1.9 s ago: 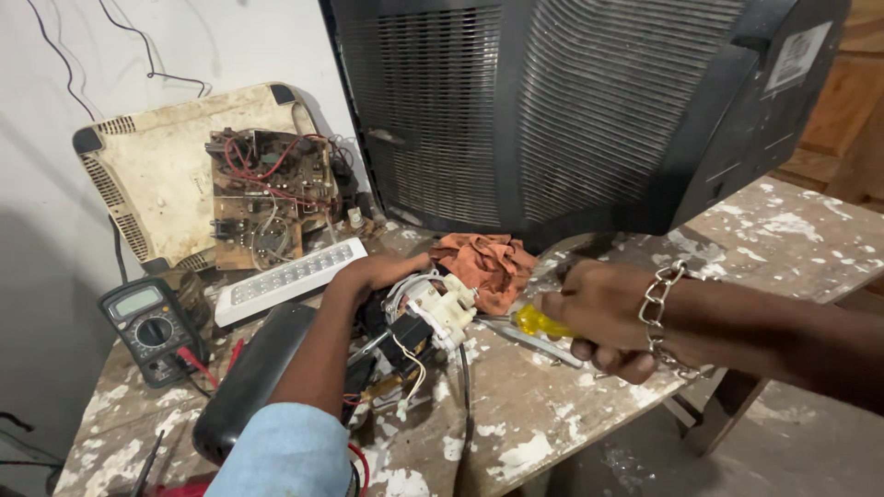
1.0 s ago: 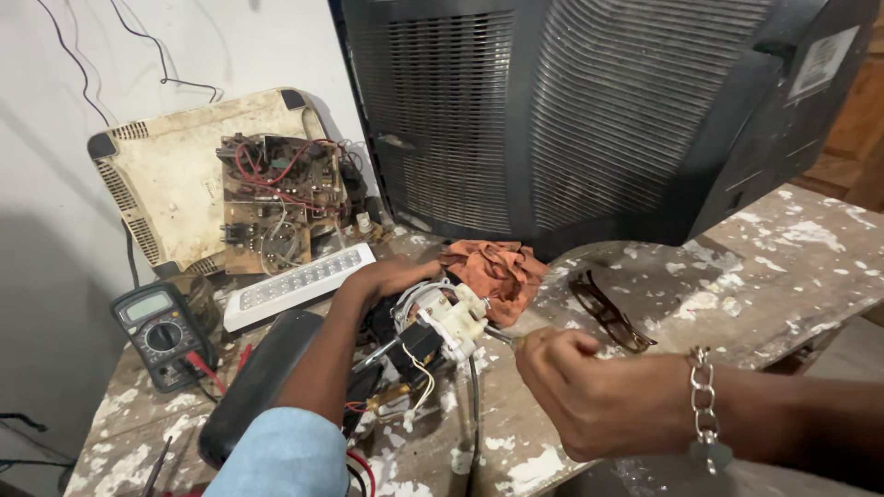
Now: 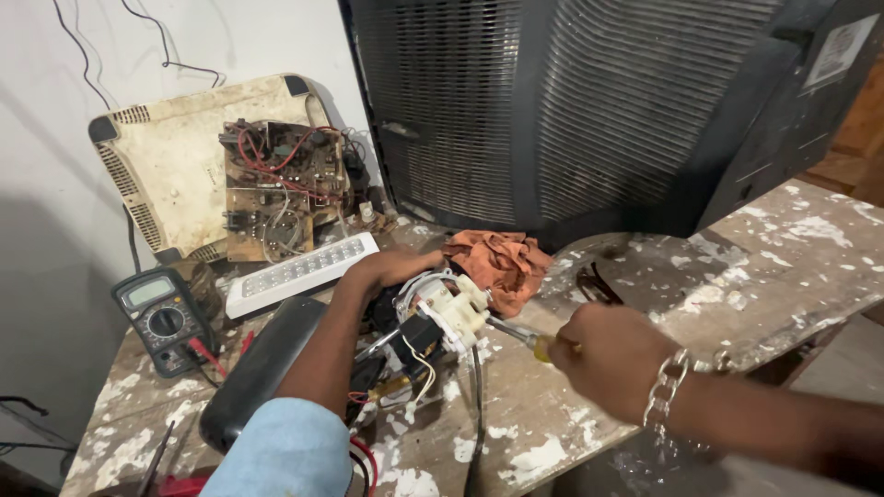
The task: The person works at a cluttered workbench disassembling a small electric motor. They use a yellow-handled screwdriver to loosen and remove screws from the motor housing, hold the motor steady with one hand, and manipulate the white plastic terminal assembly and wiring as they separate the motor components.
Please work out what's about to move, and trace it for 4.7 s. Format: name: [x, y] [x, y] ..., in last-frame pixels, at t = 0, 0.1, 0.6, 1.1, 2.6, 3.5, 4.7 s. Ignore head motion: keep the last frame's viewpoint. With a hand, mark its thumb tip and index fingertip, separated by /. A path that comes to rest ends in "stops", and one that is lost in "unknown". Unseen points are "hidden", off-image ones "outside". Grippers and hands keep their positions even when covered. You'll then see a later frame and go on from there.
yellow-handled screwdriver: [540, 345] [543, 344] [519, 328] [508, 331] [521, 328] [522, 333] [523, 324]
left hand: [441, 264]/[425, 275] [442, 267]/[431, 276] [445, 266]/[430, 279] [446, 262]/[439, 272] [442, 263]/[427, 281] [442, 260]/[421, 274] [453, 251]/[429, 255]
right hand: [544, 351]/[572, 372] [548, 338]/[576, 357] [549, 356]/[568, 356] [552, 375]/[560, 352] [572, 360]/[573, 346] [532, 361]/[531, 319] [577, 362]/[573, 329]

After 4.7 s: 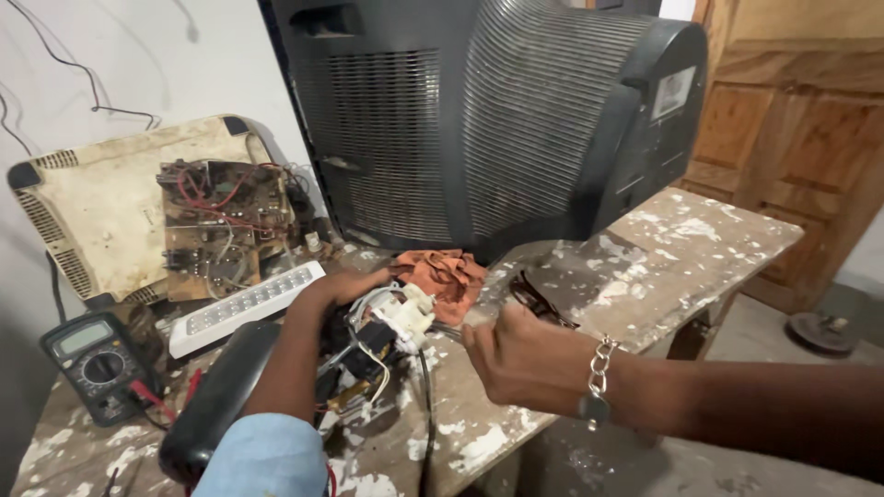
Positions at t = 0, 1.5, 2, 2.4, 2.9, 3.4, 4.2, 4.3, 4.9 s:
yellow-handled screwdriver: [461, 330] [466, 327] [480, 333] [477, 329] [473, 324] [467, 325] stops
right hand: [510, 358]/[505, 329] [507, 348]/[516, 342] [515, 349]/[450, 311] [497, 358]/[447, 316] [471, 335]/[503, 336] [467, 325]/[500, 325] [447, 303]/[463, 323] [442, 306]/[456, 312] [494, 347]/[488, 330]

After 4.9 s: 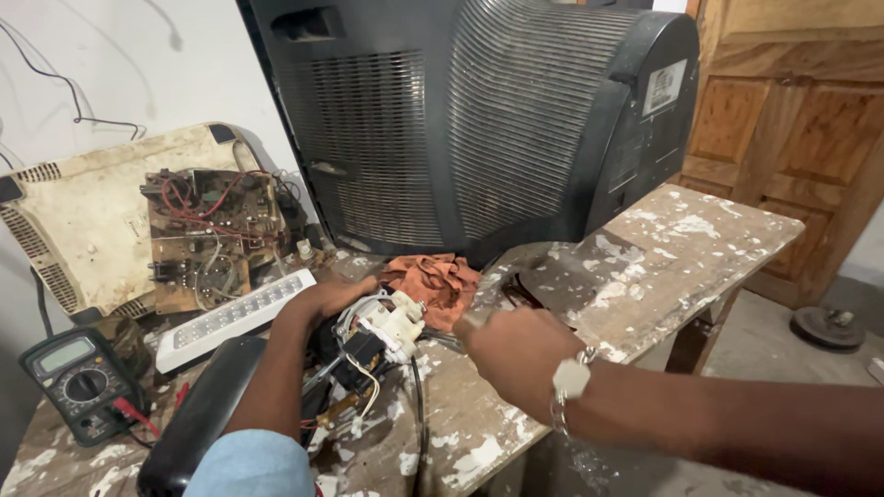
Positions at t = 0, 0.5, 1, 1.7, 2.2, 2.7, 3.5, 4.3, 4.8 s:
yellow-handled screwdriver: [453, 338] [454, 350] [449, 342] [457, 332] [445, 320] [414, 327] [422, 324] [437, 332] hidden
small electric motor with white plastic assembly: [367, 340] [356, 338] [361, 337] [354, 334] [350, 328] [344, 324] [348, 338] [344, 338] [344, 330]
left hand: [380, 283]/[368, 295] [380, 278]/[369, 283] [412, 362]/[384, 270] [400, 344]/[375, 271] [394, 335]/[371, 299] [389, 332]/[364, 294] [394, 349]/[367, 298] [394, 351]/[370, 299] [398, 343]/[369, 293]
right hand: [488, 356]/[482, 339] [480, 380]/[455, 347] [471, 370]/[444, 343] [469, 345]/[471, 313] [445, 325]/[456, 319] [447, 333]/[448, 323] [423, 319]/[442, 299] [435, 321]/[445, 329] [426, 350]/[431, 351]

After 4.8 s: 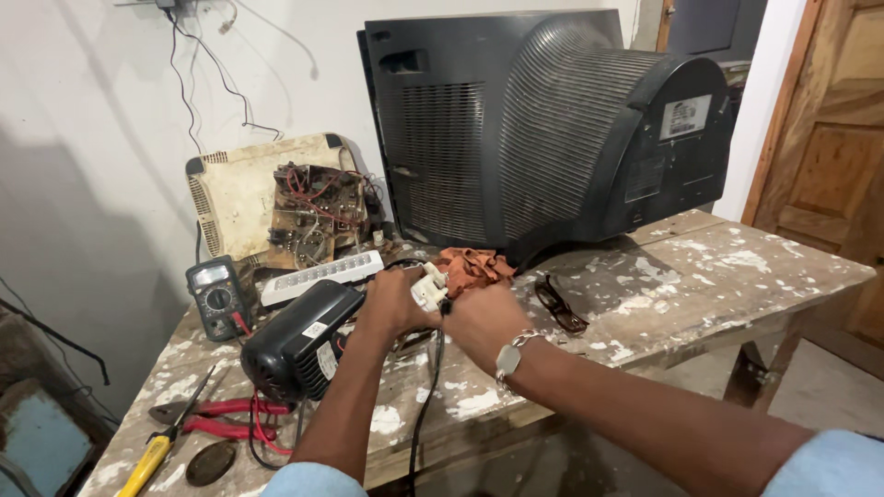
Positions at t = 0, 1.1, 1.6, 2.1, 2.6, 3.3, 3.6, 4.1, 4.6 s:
yellow-handled screwdriver: hidden hidden [478, 305] [476, 307] [468, 309] [495, 316] [496, 329] [492, 315] [466, 311]
right hand: [467, 327]/[472, 330] [461, 314]/[472, 320] [489, 303]/[503, 298] [506, 319]/[514, 308] [478, 327]/[475, 295] [511, 298]/[505, 313] [504, 317]/[498, 353] [496, 305]/[518, 313] [498, 325]/[494, 301]

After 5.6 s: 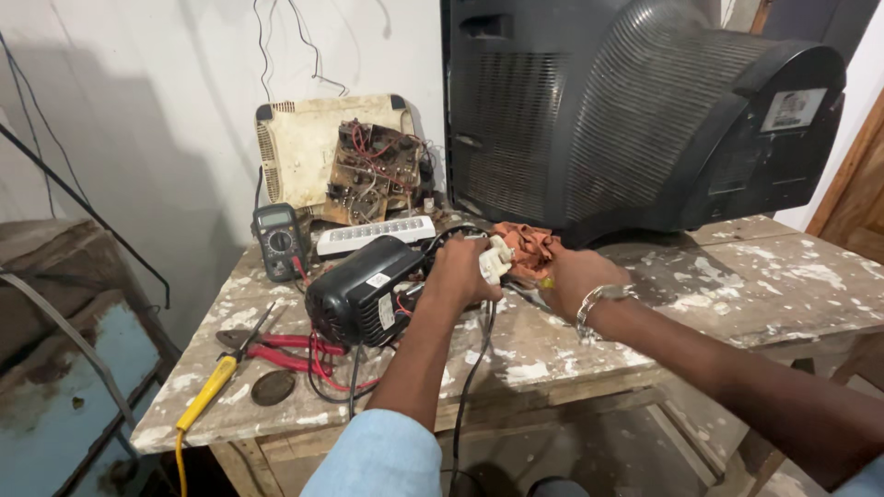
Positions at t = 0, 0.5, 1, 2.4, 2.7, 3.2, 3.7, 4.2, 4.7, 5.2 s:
yellow-handled screwdriver: [544, 282] [534, 292] [539, 275] [549, 289] [544, 299] [521, 290] [542, 280] [551, 286] [511, 284] [546, 278]
right hand: [546, 284]/[564, 284] [551, 287]/[539, 268] [537, 272]/[565, 274] [549, 270]/[560, 305] [548, 292]/[562, 306] [556, 306]/[553, 284] [567, 285]/[542, 254] [561, 290]/[567, 302] [545, 307]/[549, 296] [555, 290]/[558, 272]

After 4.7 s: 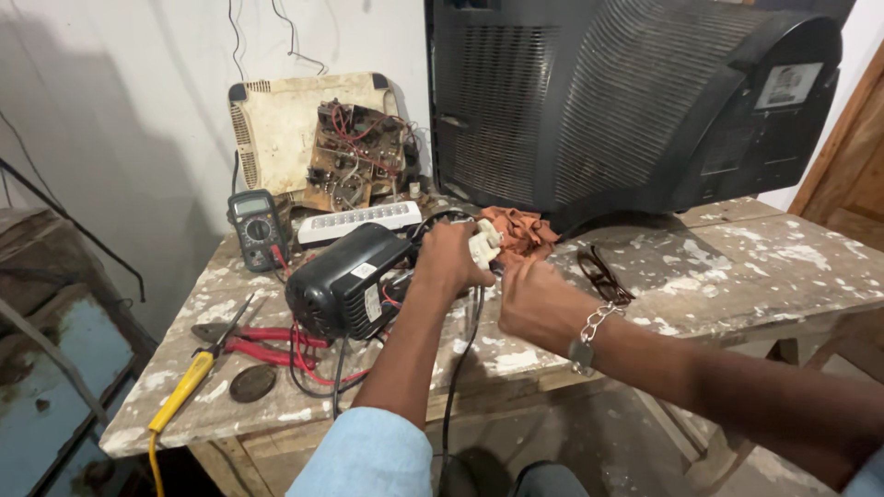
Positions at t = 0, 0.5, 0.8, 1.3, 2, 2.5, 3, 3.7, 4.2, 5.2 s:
yellow-handled screwdriver: [500, 271] [536, 264] [532, 264] [538, 278] [542, 267] [542, 263] [537, 271] [530, 267] [544, 267] [531, 280]
right hand: [535, 294]/[538, 282] [545, 276]/[548, 258] [531, 262]/[535, 250] [544, 273]/[565, 296] [562, 279]/[548, 236] [546, 264]/[571, 261] [542, 275]/[562, 265] [547, 280]/[530, 246] [542, 253]/[563, 281] [548, 294]/[555, 270]

